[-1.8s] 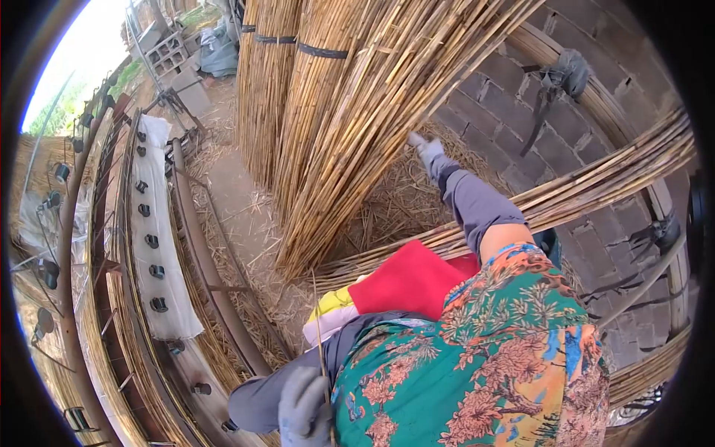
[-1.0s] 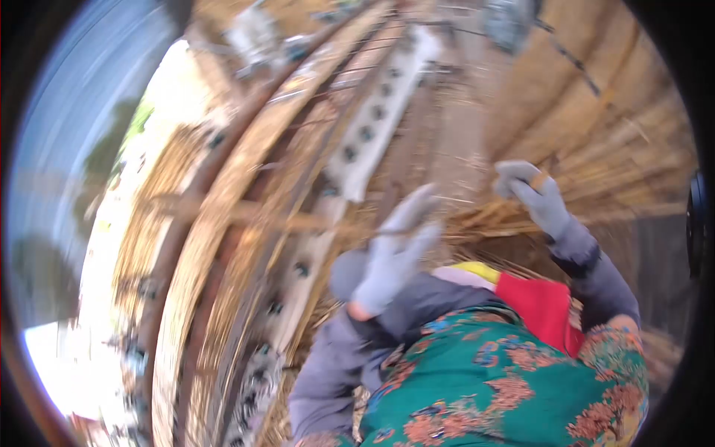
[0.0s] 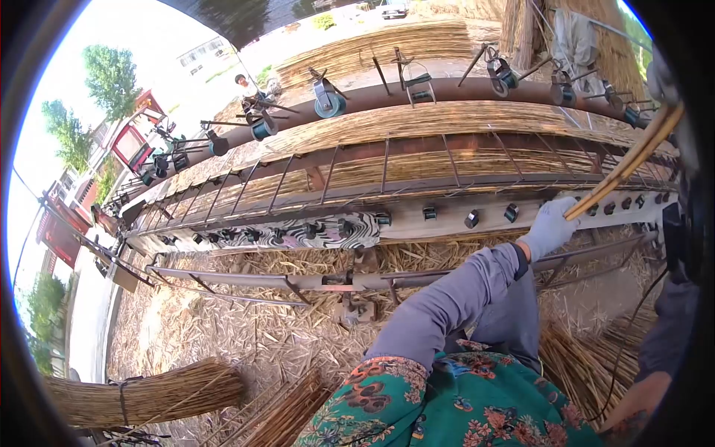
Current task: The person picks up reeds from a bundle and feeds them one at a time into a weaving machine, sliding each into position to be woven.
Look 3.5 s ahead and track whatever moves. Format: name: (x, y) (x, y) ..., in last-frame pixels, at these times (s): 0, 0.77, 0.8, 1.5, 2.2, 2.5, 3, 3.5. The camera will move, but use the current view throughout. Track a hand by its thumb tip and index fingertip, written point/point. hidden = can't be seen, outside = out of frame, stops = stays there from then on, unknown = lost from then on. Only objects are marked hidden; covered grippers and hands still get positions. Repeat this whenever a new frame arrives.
small bunch of reeds: (626, 165) (484, 241) (469, 243) (455, 263) (361, 286) (312, 274) (293, 247) (286, 229)
left hand: (582, 222)/(578, 214) (461, 280)/(461, 243) (469, 287)/(471, 251) (356, 259)/(371, 258) (314, 277)/(322, 264) (255, 257)/(259, 250) (253, 230)/(253, 229) (242, 216)/(243, 214)

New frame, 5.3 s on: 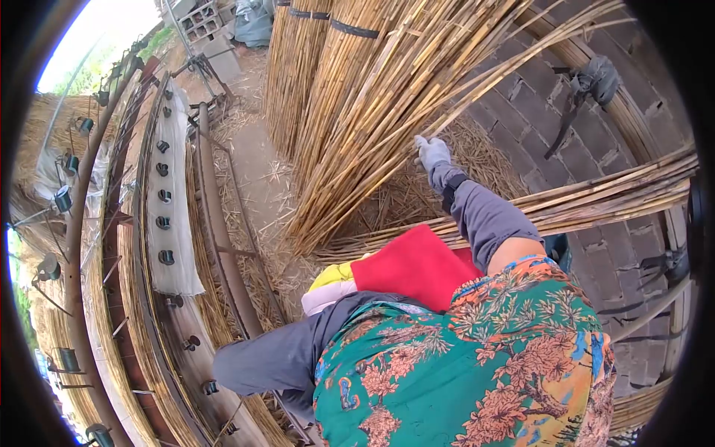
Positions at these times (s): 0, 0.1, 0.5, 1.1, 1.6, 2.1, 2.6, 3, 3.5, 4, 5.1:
small bunch of reeds: hidden (463, 106) (93, 318) hidden outside outside (183, 328) (165, 281) (135, 265) (120, 265) hidden

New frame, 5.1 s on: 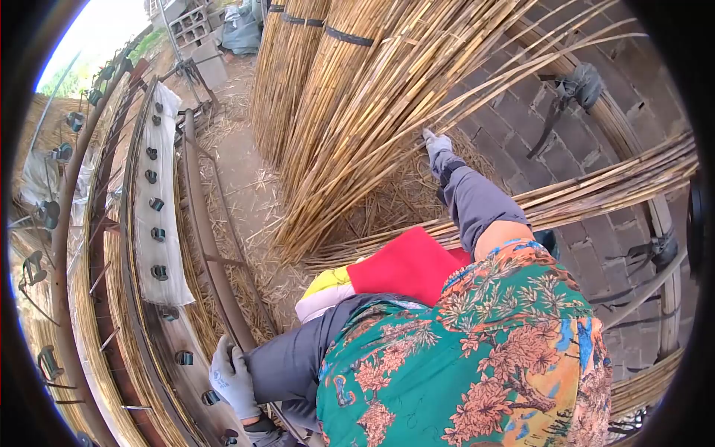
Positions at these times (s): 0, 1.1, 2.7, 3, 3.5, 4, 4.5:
small bunch of reeds: (475, 103) (150, 336) outside outside outside outside outside
left hand: (236, 352)/(225, 339) (222, 319)/(203, 313) outside outside unknown

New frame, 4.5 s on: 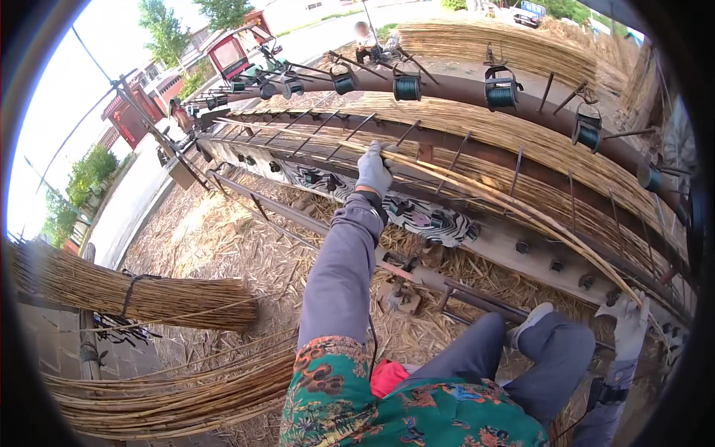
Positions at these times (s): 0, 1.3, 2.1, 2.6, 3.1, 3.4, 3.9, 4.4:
small bunch of reeds: hidden hidden hidden hidden (619, 194) (505, 190) (481, 279) (625, 365)
left hand: (373, 141)/(387, 143) (613, 333)/(615, 332) (624, 357)/(625, 354) unknown

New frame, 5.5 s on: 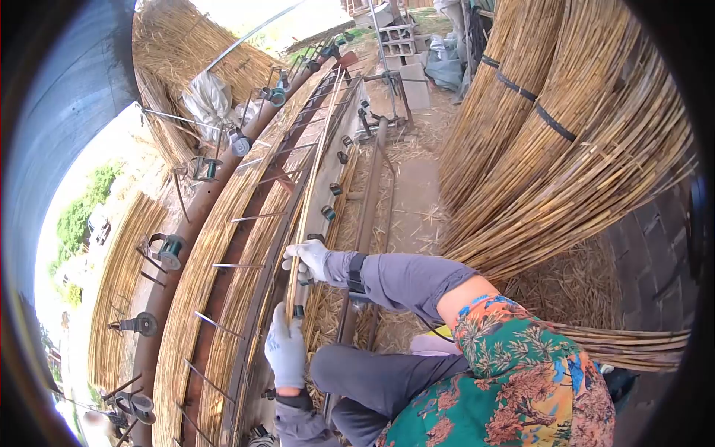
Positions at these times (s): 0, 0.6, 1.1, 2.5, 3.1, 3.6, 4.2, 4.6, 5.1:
small bunch of reeds: (304, 218) (306, 217) (280, 230) hidden hidden hidden hidden hidden hidden
small bunch of reeds: hidden hidden hidden (489, 207) (243, 330) (287, 426) outside outside outside
left hand: (291, 323)/(282, 309) (303, 426)/(299, 420) (249, 360)/(240, 354) (373, 342)/(356, 322) (270, 308)/(267, 307) (297, 442)/(276, 437) outside outside unknown
right hand: (288, 250)/(286, 257) (298, 216)/(298, 224) (318, 248)/(318, 264) (457, 211)/(437, 212) unknown

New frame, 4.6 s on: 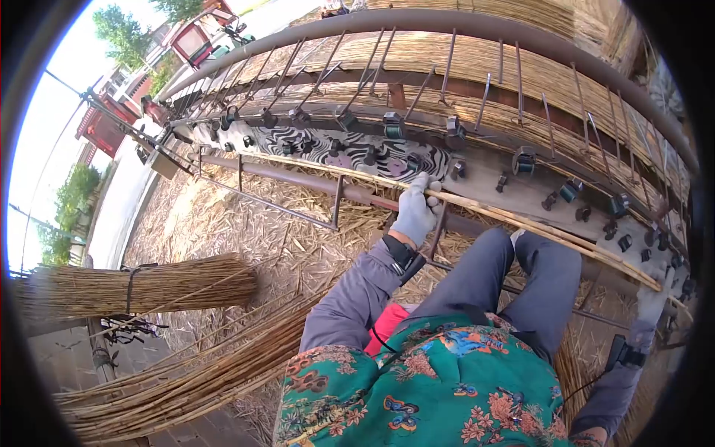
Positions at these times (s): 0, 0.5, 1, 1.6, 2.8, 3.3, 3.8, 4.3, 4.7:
small bunch of reeds: (458, 201) (385, 150) (364, 139) (362, 122) hidden hidden hidden hidden hidden
left hand: (423, 176)/(429, 179) (286, 118)/(299, 119) (281, 112)/(289, 116) (333, 104)/(342, 108) (403, 88)/(407, 92) (531, 228)/(527, 226) (548, 275)/(546, 271) (525, 259)/(524, 254) (619, 312)/(637, 284)
right hand: (665, 279)/(665, 259) (626, 293)/(623, 269) (617, 244)/(607, 224) (465, 155)/(453, 140) (640, 169)/(634, 161) outside unknown

